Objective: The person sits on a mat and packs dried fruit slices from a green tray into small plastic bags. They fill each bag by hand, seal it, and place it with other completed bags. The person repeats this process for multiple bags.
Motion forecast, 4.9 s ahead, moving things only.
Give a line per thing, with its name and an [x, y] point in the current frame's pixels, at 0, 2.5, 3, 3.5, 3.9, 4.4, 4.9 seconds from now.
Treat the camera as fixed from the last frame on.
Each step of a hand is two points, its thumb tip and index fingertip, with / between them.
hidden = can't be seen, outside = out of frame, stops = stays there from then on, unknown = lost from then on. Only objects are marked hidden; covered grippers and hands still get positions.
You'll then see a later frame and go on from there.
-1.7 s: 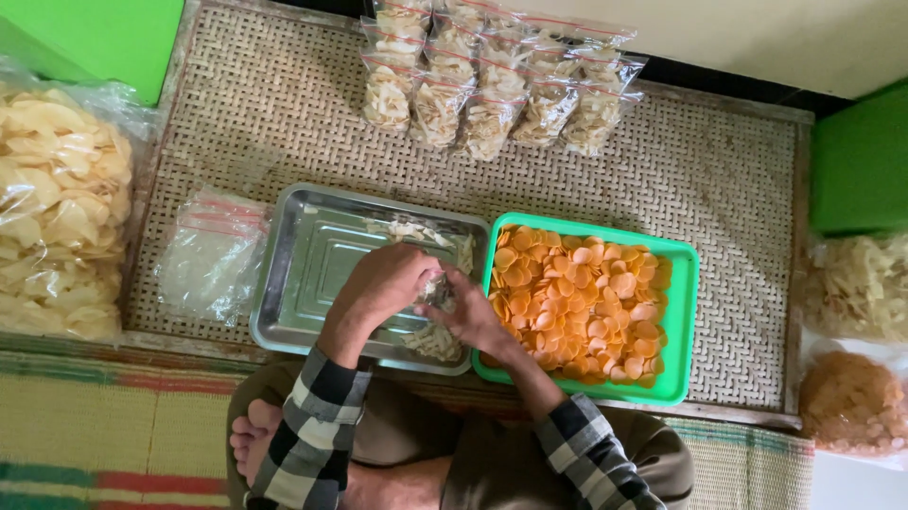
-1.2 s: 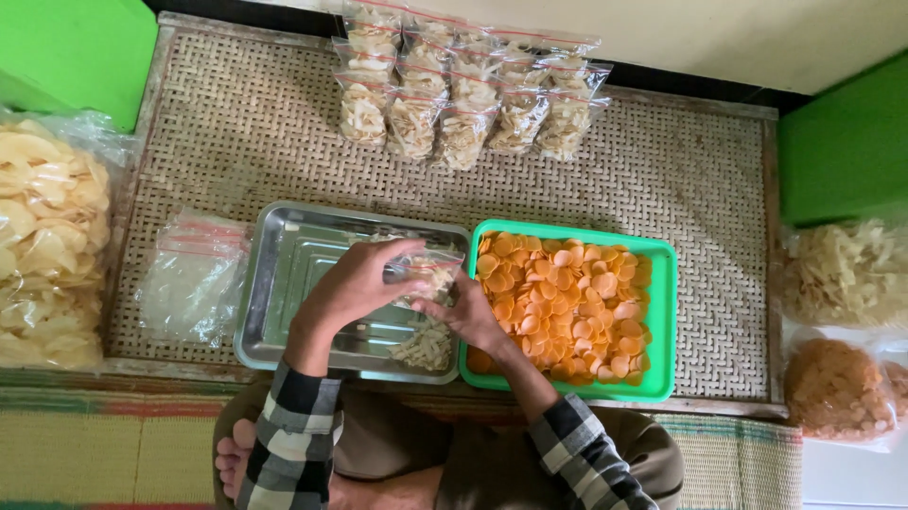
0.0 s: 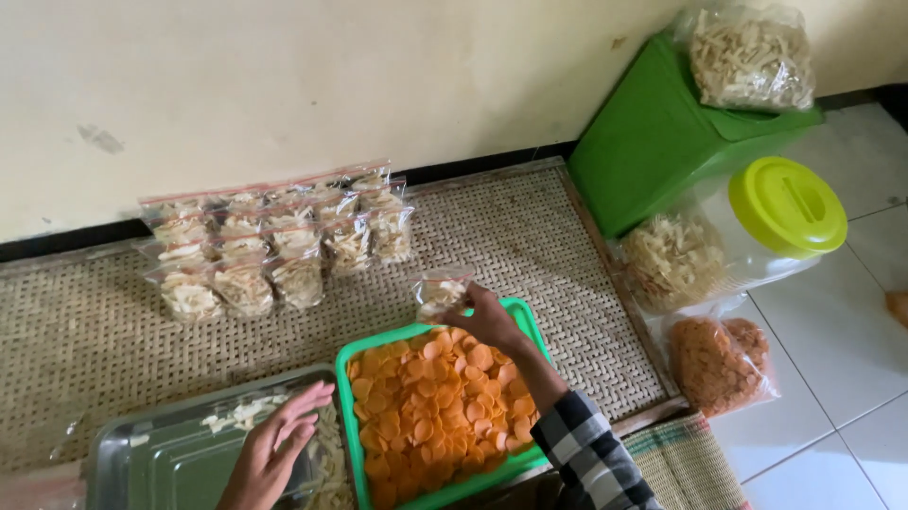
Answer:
small zip bag filled with pale slices: [441, 297] [401, 202] stops
right hand: [438, 316]/[443, 292] [450, 249]/[462, 230] unknown

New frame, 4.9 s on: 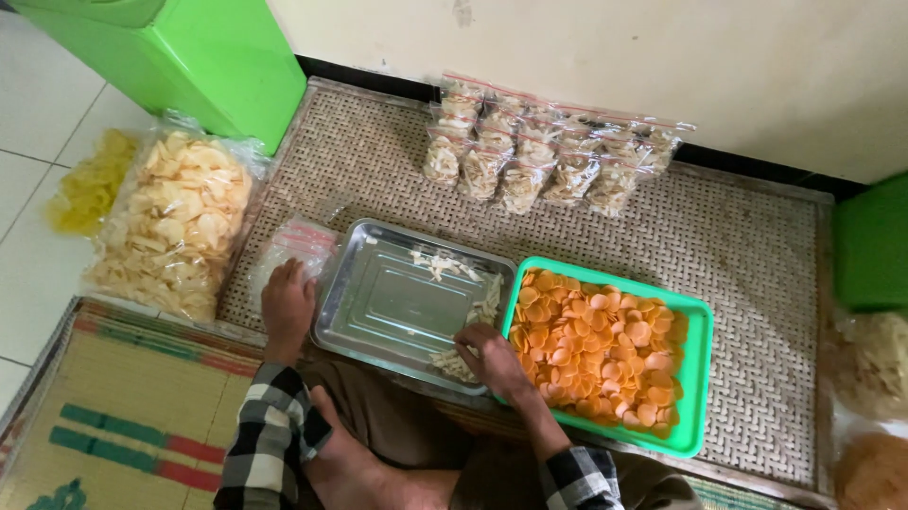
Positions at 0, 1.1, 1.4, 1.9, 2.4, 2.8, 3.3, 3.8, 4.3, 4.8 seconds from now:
empty clear zip bag: hidden hidden hidden hidden [292, 260] [283, 264] [427, 280] [468, 275] [464, 286] [452, 286]
left hand: [314, 280]/[301, 264] [276, 268]/[278, 265] [284, 269]/[287, 263] [292, 273]/[292, 277] [265, 266]/[255, 250] [270, 264]/[256, 247] [399, 290]/[412, 262] [456, 250]/[437, 230] [471, 266]/[468, 265] [464, 263]/[459, 262]
right hand: [454, 346]/[454, 341] [455, 344]/[455, 342] [454, 346]/[453, 340] [406, 344]/[401, 332] [426, 336]/[421, 328] [424, 333]/[421, 326] [457, 288]/[447, 281] [477, 277]/[470, 278] [468, 281]/[465, 281] [454, 284]/[454, 287]

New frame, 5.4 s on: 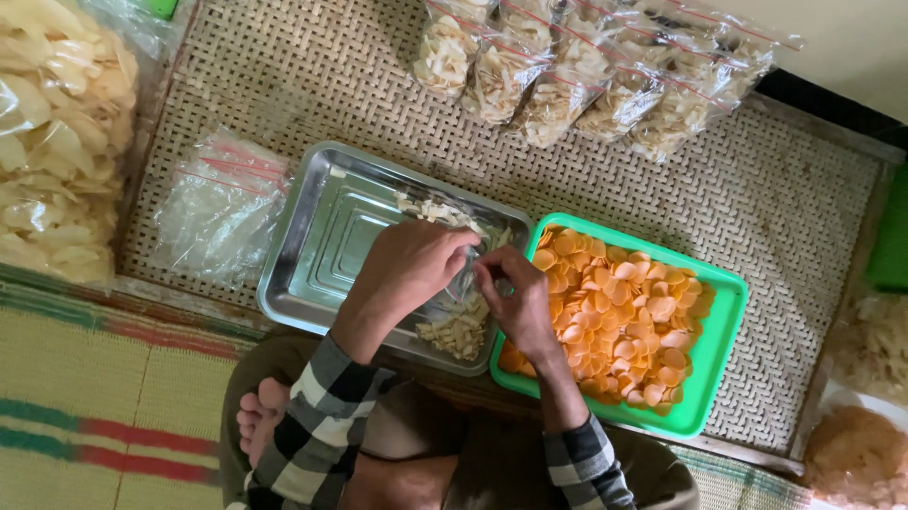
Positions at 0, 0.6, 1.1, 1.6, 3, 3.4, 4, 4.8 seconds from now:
empty clear zip bag: [461, 279] [448, 280] [440, 296] [421, 272] [456, 285] [473, 302] [472, 292] [450, 281]
left hand: [456, 256]/[467, 252] [443, 247]/[427, 268] [422, 263]/[403, 288] [408, 245]/[403, 249] [440, 263]/[435, 276] [461, 279]/[463, 280] [455, 273]/[455, 282] [445, 249]/[442, 257]
right hand: [471, 265]/[474, 268] [495, 283]/[500, 273] [485, 316]/[477, 298] [491, 313]/[475, 302] [497, 289]/[505, 274] [481, 302]/[485, 293] [496, 298]/[487, 283] [462, 325]/[455, 321]

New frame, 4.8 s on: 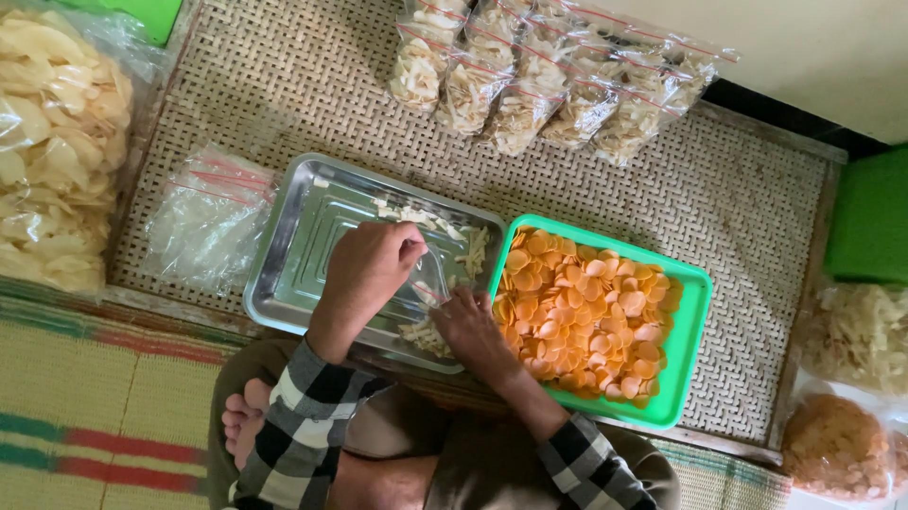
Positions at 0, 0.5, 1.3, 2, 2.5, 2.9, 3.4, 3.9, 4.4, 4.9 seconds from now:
empty clear zip bag: [424, 275] [428, 268] [439, 284] [443, 284] [452, 281] [470, 288] [472, 290] [473, 287] [470, 268] [445, 275]
left hand: [418, 245]/[417, 253] [412, 245]/[412, 247] [432, 273]/[441, 266] [430, 266]/[433, 272] [443, 279]/[451, 262] [454, 303]/[445, 302] [456, 284]/[455, 274] [454, 283]/[457, 272] [447, 282]/[451, 268] [434, 266]/[437, 261]
right hand: [441, 323]/[435, 319] [444, 310]/[455, 294] [467, 288]/[468, 280] [436, 312]/[465, 252] [450, 299]/[462, 297] [487, 293]/[496, 296] [481, 293]/[490, 291] [478, 293]/[490, 290] [468, 295]/[479, 293] [478, 285]/[478, 261]

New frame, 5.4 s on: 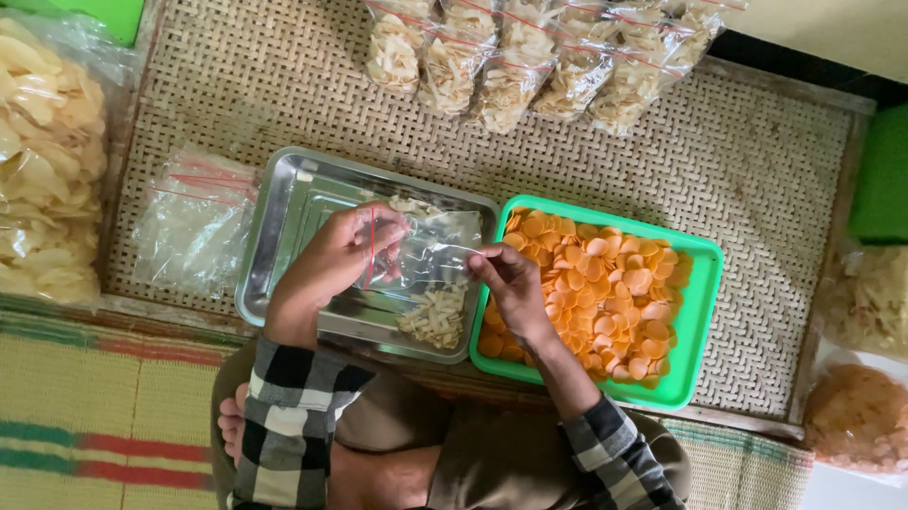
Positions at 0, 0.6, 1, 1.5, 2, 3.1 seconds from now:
empty clear zip bag: [421, 249] [418, 253] [429, 259] [435, 250] [407, 265] [412, 260]
left hand: [398, 228]/[407, 235] [415, 258]/[410, 249] [441, 257]/[425, 246] [401, 246]/[411, 229] [380, 251]/[402, 232] [376, 293]/[378, 292]
right hand: [471, 262]/[468, 255] [497, 268]/[494, 239] [478, 286]/[482, 262] [476, 258]/[480, 254] [451, 282]/[472, 226] [427, 293]/[425, 278]

